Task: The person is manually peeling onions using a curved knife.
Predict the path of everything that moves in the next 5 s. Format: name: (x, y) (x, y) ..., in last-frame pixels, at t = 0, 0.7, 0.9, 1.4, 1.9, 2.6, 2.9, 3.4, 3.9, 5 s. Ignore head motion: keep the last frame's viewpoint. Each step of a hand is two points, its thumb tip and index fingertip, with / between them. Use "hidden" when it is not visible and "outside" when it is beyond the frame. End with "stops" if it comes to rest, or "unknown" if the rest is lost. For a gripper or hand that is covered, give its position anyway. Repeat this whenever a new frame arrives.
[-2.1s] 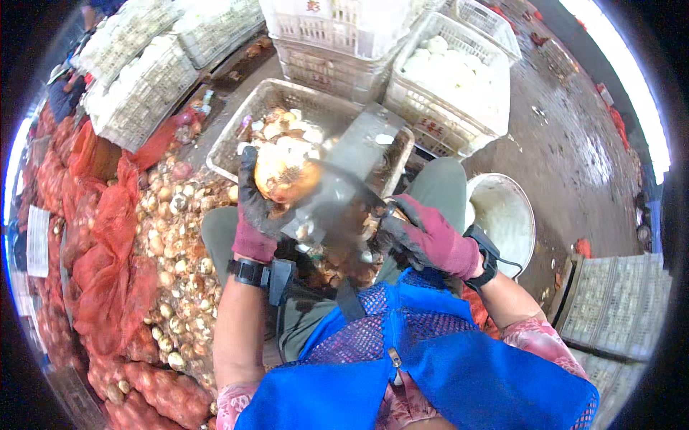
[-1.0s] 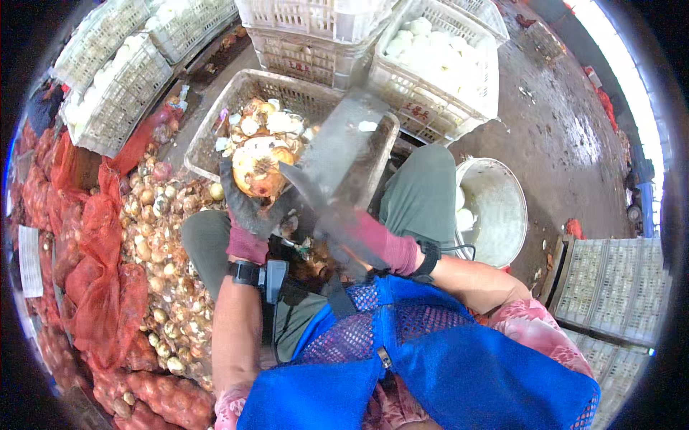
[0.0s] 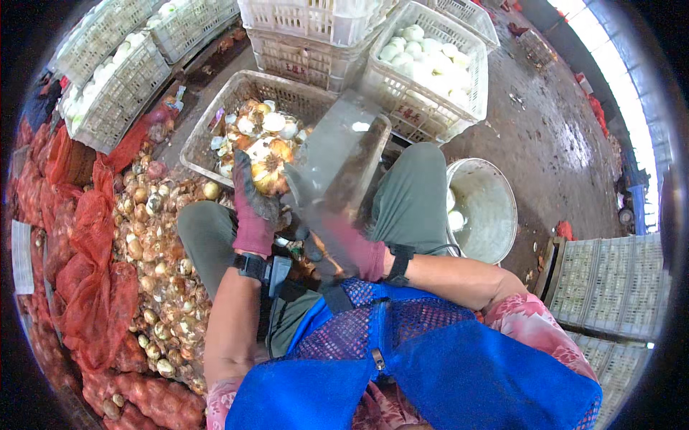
curved knife: (301, 201) (284, 197) (330, 195) (292, 203) (309, 135) (311, 156) (322, 176) (325, 192) (304, 188) (308, 185)
onion: (270, 168) (255, 156) (281, 171) (268, 159) (267, 169) (266, 177) (292, 181) (289, 180) (290, 178) (288, 173)
left hand: (244, 159)/(257, 148) (223, 154)/(250, 138) (241, 153)/(279, 145) (242, 158)/(247, 144) (245, 163)/(250, 150) (276, 171)/(257, 156) (304, 199)/(275, 149) (303, 198)/(264, 164) (302, 196)/(265, 164) (304, 189)/(268, 165)
right hand: (313, 226)/(301, 227) (298, 220)/(290, 222) (356, 222)/(336, 200) (305, 220)/(296, 229) (304, 183)/(323, 162) (316, 204)/(320, 184) (336, 201)/(344, 188) (340, 216)/(346, 199) (334, 220)/(337, 201) (335, 199)/(332, 188)

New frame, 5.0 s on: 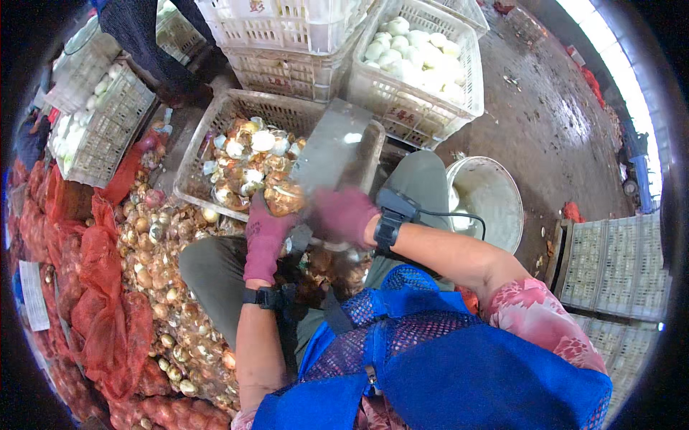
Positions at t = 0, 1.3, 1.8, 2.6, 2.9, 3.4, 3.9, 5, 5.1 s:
curved knife: (305, 204) (316, 215) (307, 221) (338, 146) (330, 165) (317, 173) (311, 170) (304, 182) (311, 169)
onion: (283, 197) (277, 206) (269, 199) (268, 177) hidden hidden hidden (253, 189) (250, 164)
left hand: (301, 212)/(262, 190) (291, 219)/(255, 192) (266, 196)/(245, 193) (270, 189)/(254, 166) (276, 192)/(260, 187) (259, 205)/(250, 192) (274, 196)/(254, 195) (252, 188)/(257, 182) (215, 185)/(219, 180)
right hand: (334, 216)/(329, 205) (331, 246)/(330, 228) (319, 255)/(319, 241) (341, 180)/(344, 170) (344, 198)/(352, 178) (324, 200)/(331, 186) (321, 205)/(329, 186) (318, 204)/(326, 186) (305, 205)/(311, 184)

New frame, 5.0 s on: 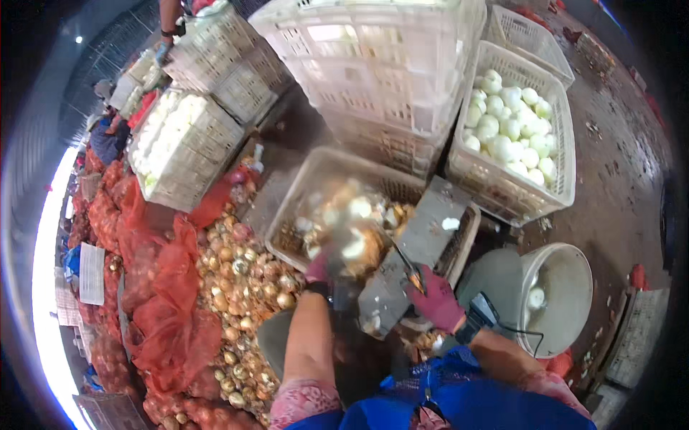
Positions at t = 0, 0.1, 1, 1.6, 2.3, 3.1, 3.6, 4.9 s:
curved knife: (405, 261) (414, 251) (416, 320) (418, 299) (412, 299) (396, 293) (426, 300) (414, 310)
onion: (353, 247) (355, 228) (383, 281) (391, 272) (387, 277) (390, 281) (388, 283) (388, 289)
left hand: (353, 247)/(358, 241) (319, 243)/(323, 238) (387, 296)/(359, 262) (387, 291)/(368, 258) (384, 293)/(371, 254) (368, 281)/(359, 266) (371, 282)/(357, 266) (393, 296)/(370, 272)
right hand: (414, 286)/(423, 268) (402, 286)/(411, 265) (428, 345)/(433, 319) (441, 326)/(436, 304) (418, 321)/(424, 300) (400, 322)/(393, 301) (428, 327)/(436, 312) (430, 342)/(438, 321)

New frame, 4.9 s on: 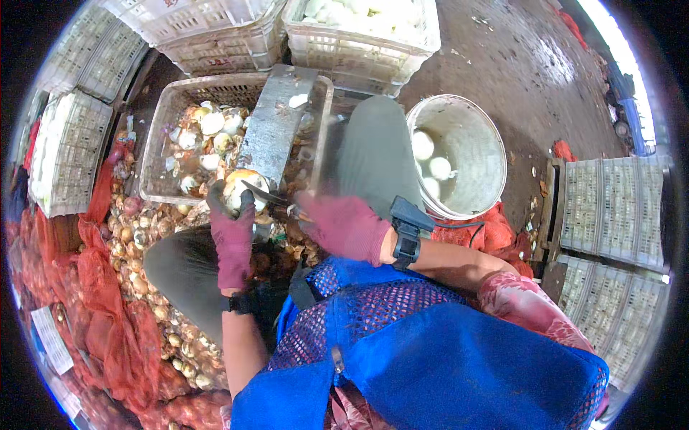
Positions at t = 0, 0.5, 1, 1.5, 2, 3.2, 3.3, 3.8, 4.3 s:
curved knife: (276, 200) (277, 190) (282, 195) (272, 193) (253, 203) (271, 205) (275, 209) (273, 197) (274, 186)
onion: (245, 191) (256, 195) (250, 199) (246, 193) (241, 192) (237, 185) (238, 184) (242, 179) (244, 177)
left hand: (251, 195)/(222, 182) (267, 204)/(243, 181) (258, 210)/(229, 189) (265, 213)/(233, 191) (253, 218)/(222, 196) (241, 200)/(210, 188) (240, 199)/(205, 186) (251, 197)/(216, 179) (260, 192)/(220, 173)
right hand: (311, 229)/(311, 203) (311, 208)/(296, 182) (305, 214)/(313, 199) (284, 211)/(294, 198) (276, 224)/(279, 202) (288, 224)/(295, 206) (299, 228)/(308, 211) (305, 228)/(304, 199) (315, 209)/(300, 182)

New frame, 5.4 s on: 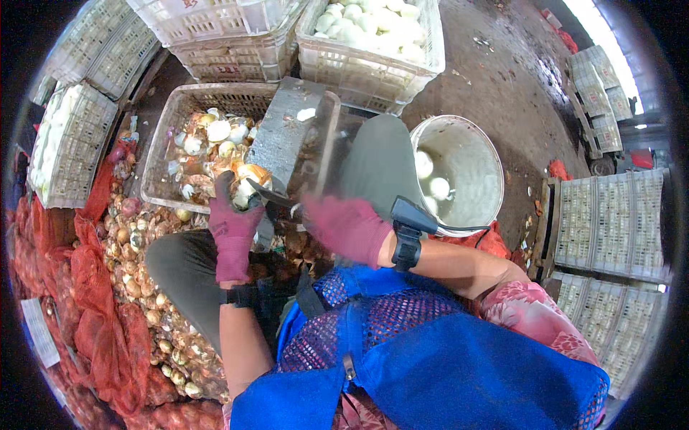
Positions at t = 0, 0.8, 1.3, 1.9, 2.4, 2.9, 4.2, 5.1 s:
curved knife: (279, 200) (279, 187) (278, 210) (276, 203) (288, 213) (274, 208) (276, 205) (285, 220)
onion: (250, 186) (246, 197) (244, 204) (244, 202) (249, 200) (236, 204) (238, 203) (249, 199)
left hand: (259, 204)/(227, 174) (252, 213)/(222, 189) (235, 214)/(220, 205) (235, 205)/(221, 201) (245, 204)/(225, 196) (217, 216)/(228, 201) (214, 228)/(213, 212) (231, 214)/(218, 195)
right hand: (322, 223)/(308, 197) (294, 201)/(296, 205) (299, 234)/(308, 217) (312, 226)/(304, 204) (321, 224)/(314, 206) (299, 237)/(294, 228) (321, 228)/(316, 212) (305, 245)/(311, 227)

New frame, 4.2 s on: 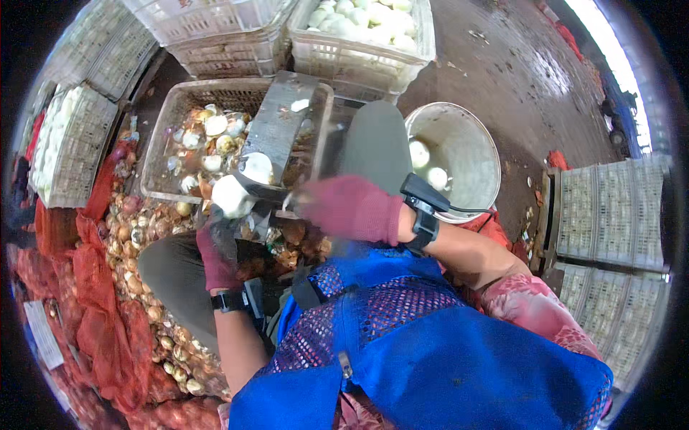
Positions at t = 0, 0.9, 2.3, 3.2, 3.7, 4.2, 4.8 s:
curved knife: (269, 192) (280, 209) (432, 133) (387, 102) (356, 85) (120, 243) (138, 241)
onion: (234, 195) (245, 191) (386, 81) hidden hidden hidden hidden
left hand: (210, 219)/(210, 204) (227, 206)/(214, 187) (190, 154)/(178, 138) (192, 304)/(187, 306) (244, 318)/(241, 316) (304, 351)/(301, 350) (281, 336)/(280, 333)
right hand: (314, 214)/(309, 199) (300, 234)/(306, 216) (434, 176)/(432, 180) (501, 222)/(506, 210) (371, 141)/(371, 122) (150, 263)/(150, 255) (168, 259)/(169, 258)

